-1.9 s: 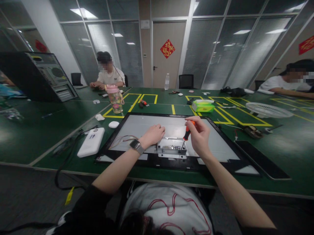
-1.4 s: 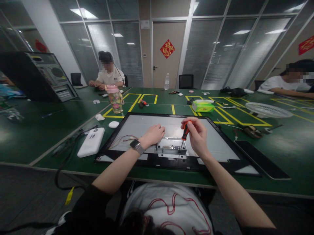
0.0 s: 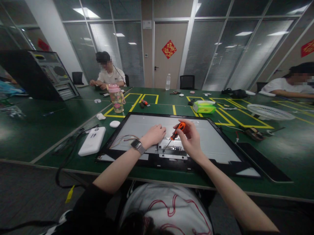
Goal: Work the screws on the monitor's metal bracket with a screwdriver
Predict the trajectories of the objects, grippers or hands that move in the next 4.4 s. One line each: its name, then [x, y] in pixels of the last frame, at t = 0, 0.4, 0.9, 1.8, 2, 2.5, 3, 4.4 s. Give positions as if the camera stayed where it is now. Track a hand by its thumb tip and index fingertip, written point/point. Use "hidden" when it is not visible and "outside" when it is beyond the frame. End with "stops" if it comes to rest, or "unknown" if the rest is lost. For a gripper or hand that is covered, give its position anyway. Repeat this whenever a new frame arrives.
right hand: [178, 130]/[179, 121] [177, 130]/[178, 122] [182, 131]/[179, 128] [184, 126]/[177, 122] [182, 129]/[177, 123] [184, 126]/[178, 122] [184, 126]/[177, 120] [183, 130]/[181, 126]

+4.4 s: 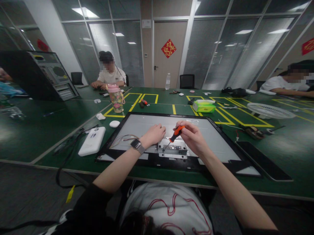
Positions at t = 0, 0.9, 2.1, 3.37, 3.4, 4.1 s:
right hand: [182, 129]/[181, 126] [185, 127]/[180, 129] [182, 126]/[175, 122] [184, 125]/[179, 125] [184, 125]/[179, 125] [182, 128]/[179, 127]

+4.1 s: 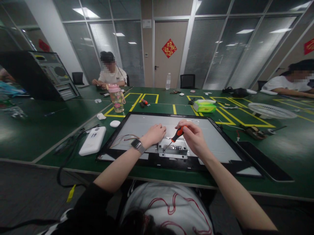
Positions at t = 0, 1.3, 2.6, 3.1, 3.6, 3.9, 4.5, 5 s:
right hand: [182, 128]/[179, 127] [179, 128]/[180, 128] [183, 124]/[178, 119] stops

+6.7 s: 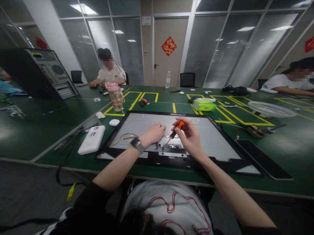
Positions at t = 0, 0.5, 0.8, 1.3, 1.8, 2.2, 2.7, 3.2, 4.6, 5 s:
orange and black screwdriver: [174, 134] [164, 139] [167, 136] [183, 115] [186, 121] [192, 132] [188, 133] stops
left hand: [165, 130]/[164, 131] [165, 132]/[165, 134] [164, 131]/[164, 132] [168, 131]/[169, 132] [173, 137]/[174, 138] [176, 140]/[178, 139] stops
right hand: [176, 129]/[176, 120] [172, 132]/[166, 129] [175, 127]/[171, 124] [190, 116]/[190, 117] [196, 113]/[195, 114] [195, 119]/[194, 115] [187, 123]/[187, 119] [189, 123]/[188, 119] [189, 124]/[186, 124] [193, 116]/[186, 123]

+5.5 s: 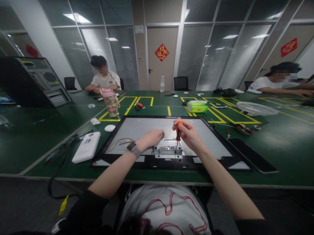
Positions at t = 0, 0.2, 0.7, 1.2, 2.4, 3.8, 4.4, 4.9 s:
right hand: [178, 124]/[175, 126] [179, 122]/[173, 123] [181, 120]/[174, 118] [177, 124]/[175, 124] [181, 120]/[175, 120] [180, 123]/[173, 122] [182, 121]/[177, 123] [182, 120]/[177, 123]

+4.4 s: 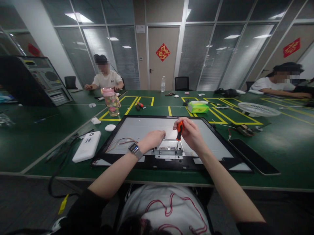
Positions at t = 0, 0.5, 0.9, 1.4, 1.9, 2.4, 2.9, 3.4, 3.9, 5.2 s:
right hand: [183, 121]/[178, 124] [183, 120]/[178, 123] [181, 122]/[177, 122] [180, 128]/[178, 128] [181, 133]/[179, 129] [186, 130]/[183, 127] [182, 132]/[176, 128] [186, 133]/[180, 126] [179, 124]/[173, 124] [184, 121]/[178, 121]

